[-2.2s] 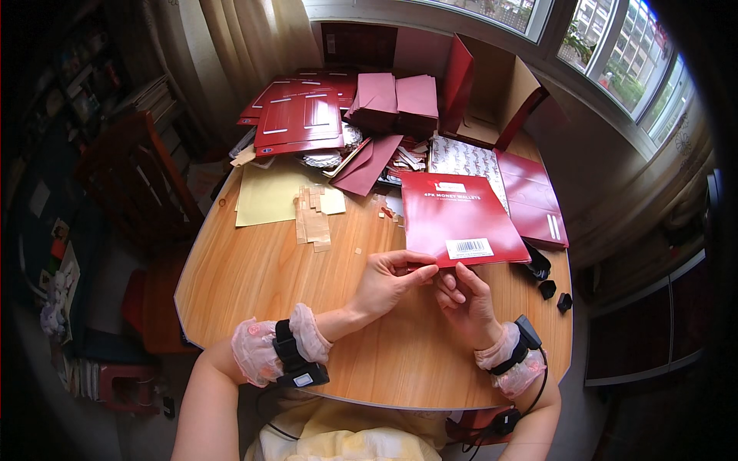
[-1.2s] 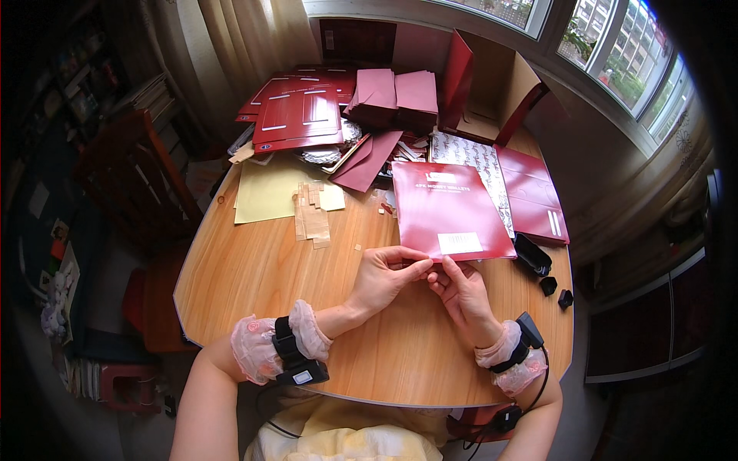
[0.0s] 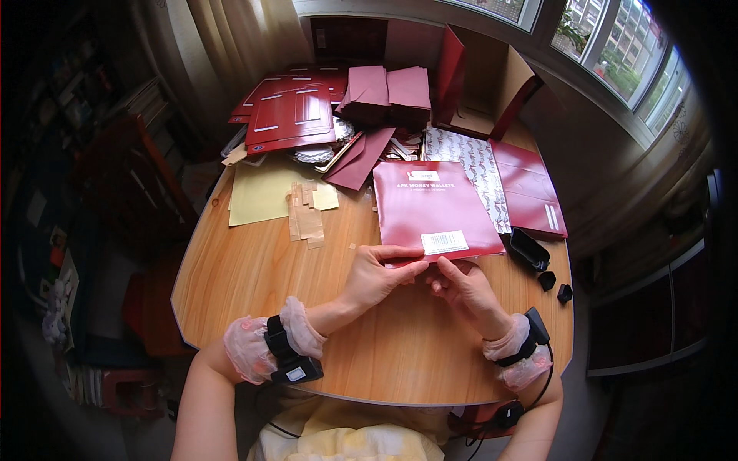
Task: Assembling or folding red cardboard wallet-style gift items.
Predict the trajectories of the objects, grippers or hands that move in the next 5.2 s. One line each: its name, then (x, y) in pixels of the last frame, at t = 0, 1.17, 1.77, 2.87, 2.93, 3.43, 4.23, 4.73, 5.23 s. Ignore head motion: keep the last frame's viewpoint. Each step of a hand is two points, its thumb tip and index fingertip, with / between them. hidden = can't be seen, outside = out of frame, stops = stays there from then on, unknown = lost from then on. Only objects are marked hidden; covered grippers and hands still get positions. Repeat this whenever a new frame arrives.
left hand: (423, 265)/(423, 253) (414, 253)/(416, 243) stops
right hand: (442, 261)/(432, 260) (486, 253)/(480, 242) (488, 247)/(476, 237) (463, 259)/(455, 246) (464, 259)/(457, 246) (468, 251)/(459, 240) (469, 251)/(455, 248) (462, 251)/(447, 244) (462, 253)/(457, 248)

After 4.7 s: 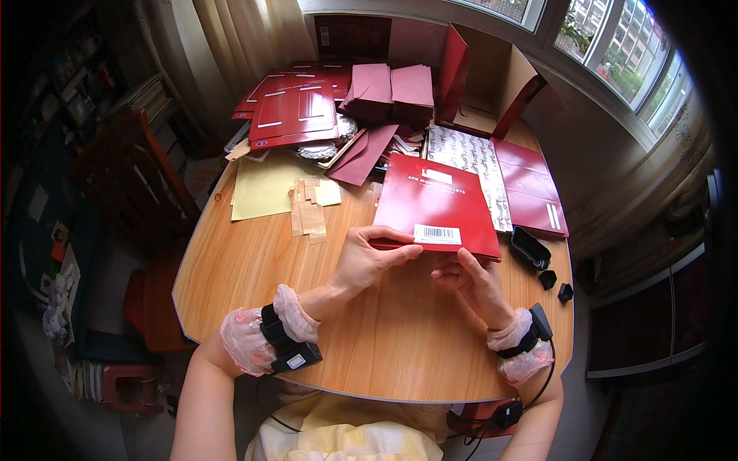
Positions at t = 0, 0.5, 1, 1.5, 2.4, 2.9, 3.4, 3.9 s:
red cardboard money wallet sleeve: (437, 204) (432, 200) (427, 198) (426, 195) (449, 198) (442, 218) (412, 321) (402, 350)
left hand: (415, 249)/(414, 241) (416, 248)/(414, 245) (412, 247)/(410, 245) (408, 242)/(406, 238) (391, 220)/(388, 191) (403, 239)/(427, 219) (399, 271)/(411, 243) (400, 303)/(412, 285)
right hand: (464, 248)/(449, 240) (464, 250)/(458, 245) (468, 249)/(481, 227) (463, 249)/(460, 238) (492, 242)/(489, 234) (491, 264)/(506, 232) (503, 254)/(500, 234) (440, 300)/(435, 281)

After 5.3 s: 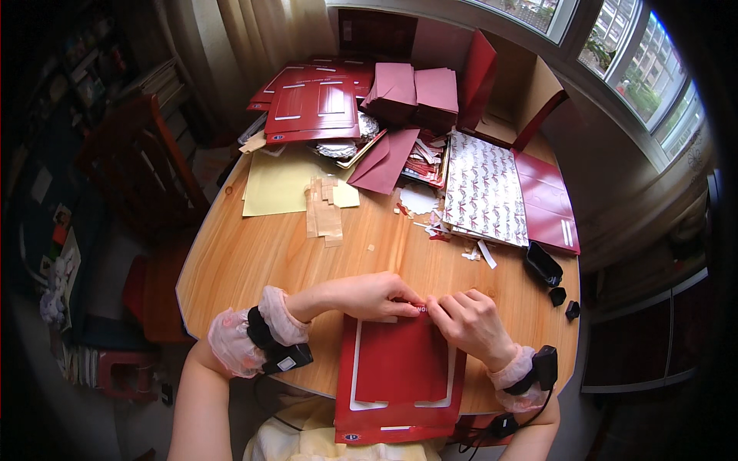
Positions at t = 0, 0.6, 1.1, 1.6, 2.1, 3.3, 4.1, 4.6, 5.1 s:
red cardboard money wallet sleeve: (402, 369) (397, 374) (397, 373) (396, 374) (404, 374) (396, 364) (412, 352) (425, 334) (425, 333)
left hand: (417, 314)/(419, 310) (418, 318)/(431, 309) (417, 312)/(428, 304) (416, 311)/(428, 306) (412, 313)/(424, 304) (410, 306)/(424, 300) (400, 290)/(404, 288) (396, 261)/(403, 260) (392, 259)/(396, 258)
right hand: (443, 311)/(438, 301) (451, 321)/(452, 318) (450, 314)/(446, 306) (443, 320)/(445, 305) (448, 316)/(448, 306) (447, 304)/(442, 301) (458, 290)/(452, 290) (475, 275)/(469, 274) (473, 275)/(468, 273)

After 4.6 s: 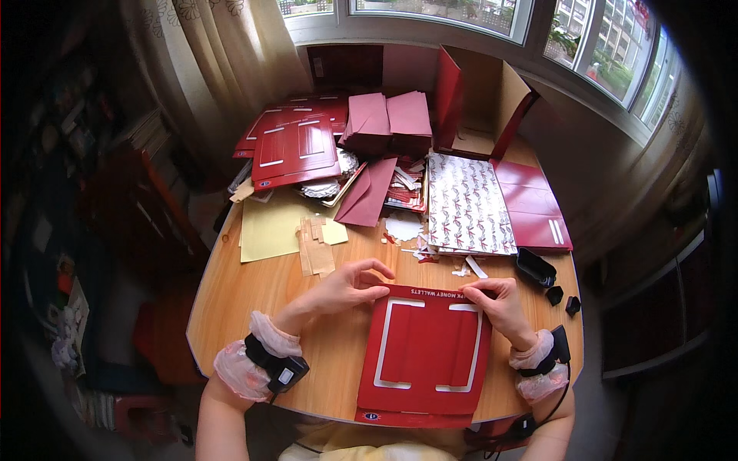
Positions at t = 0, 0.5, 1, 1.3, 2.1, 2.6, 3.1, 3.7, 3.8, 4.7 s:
red cardboard money wallet sleeve: (426, 353) (426, 352) (424, 357) (426, 356) (408, 365) (407, 357) (405, 373) (400, 383) (398, 385) (403, 380)
left hand: (388, 288)/(395, 286) (384, 287)/(388, 285) (394, 293)/(397, 291) (391, 290)/(393, 289) (399, 302)/(403, 298) (398, 297)/(400, 295) (397, 313)/(403, 308) (409, 323)/(410, 320) (411, 324)/(412, 321) (404, 319)/(411, 316)
right hand: (467, 291)/(461, 290) (465, 291)/(460, 290) (463, 294)/(459, 292) (465, 292)/(460, 292) (459, 296)/(452, 294) (454, 299)/(450, 292) (457, 312)/(456, 308) (444, 318)/(444, 317) (441, 320)/(441, 320) (447, 313)/(447, 313)

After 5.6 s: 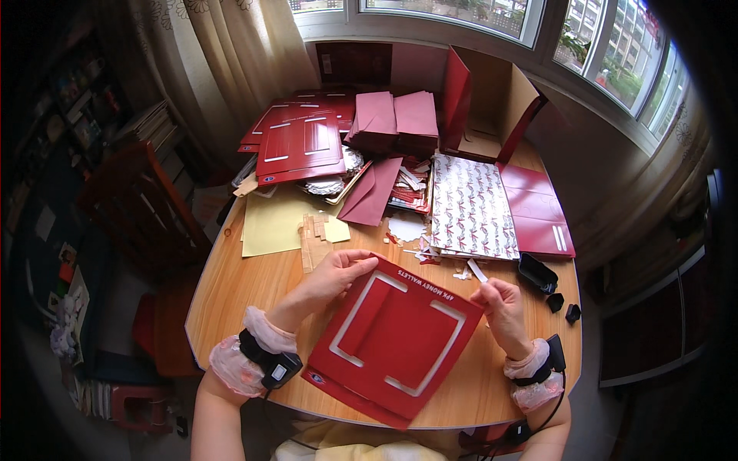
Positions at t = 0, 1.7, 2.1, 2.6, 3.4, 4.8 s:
red cardboard money wallet sleeve: (395, 337) (478, 236) (449, 241) (452, 250) (468, 273) (470, 271)
left hand: (374, 263)/(383, 265) (365, 248)/(370, 215) (405, 287)/(416, 268) (410, 306)/(420, 298) (421, 316)/(431, 299) (421, 322)/(425, 316)
right hand: (482, 287)/(476, 296) (509, 275)/(505, 265) (485, 284)/(474, 284) (448, 316)/(456, 303) (437, 321)/(444, 304) (440, 319)/(444, 308)

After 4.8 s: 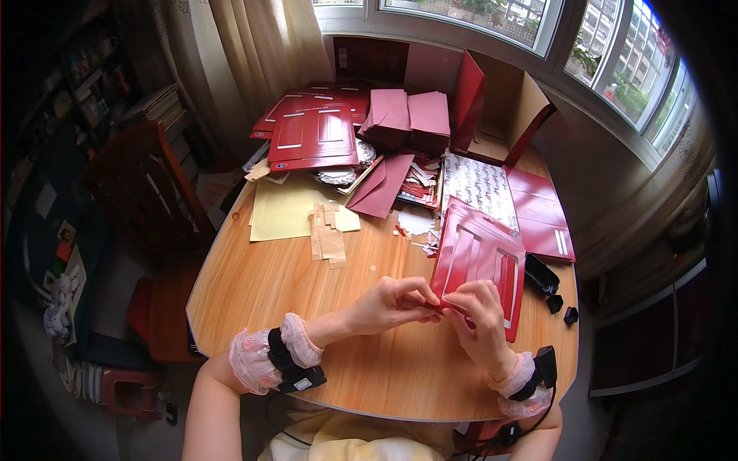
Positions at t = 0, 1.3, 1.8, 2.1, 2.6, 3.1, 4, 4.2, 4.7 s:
red cardboard money wallet sleeve: (479, 265) (473, 253) (470, 250) (462, 247) (445, 236) (447, 236) (453, 226) (458, 226) (451, 242)
left hand: (428, 313)/(433, 307) (422, 302)/(425, 299) (423, 302)/(424, 301) (403, 288)/(405, 287) (378, 260)/(378, 258) (377, 252)/(378, 251) (386, 258)/(392, 256) (392, 269)/(399, 268) (399, 275)/(405, 273)
right hand: (447, 311)/(452, 300) (462, 310)/(464, 300) (464, 311)/(463, 298) (476, 306)/(479, 295) (500, 292)/(506, 283) (499, 291)/(508, 282) (486, 297)/(494, 283) (476, 303)/(481, 288) (473, 306)/(473, 293)

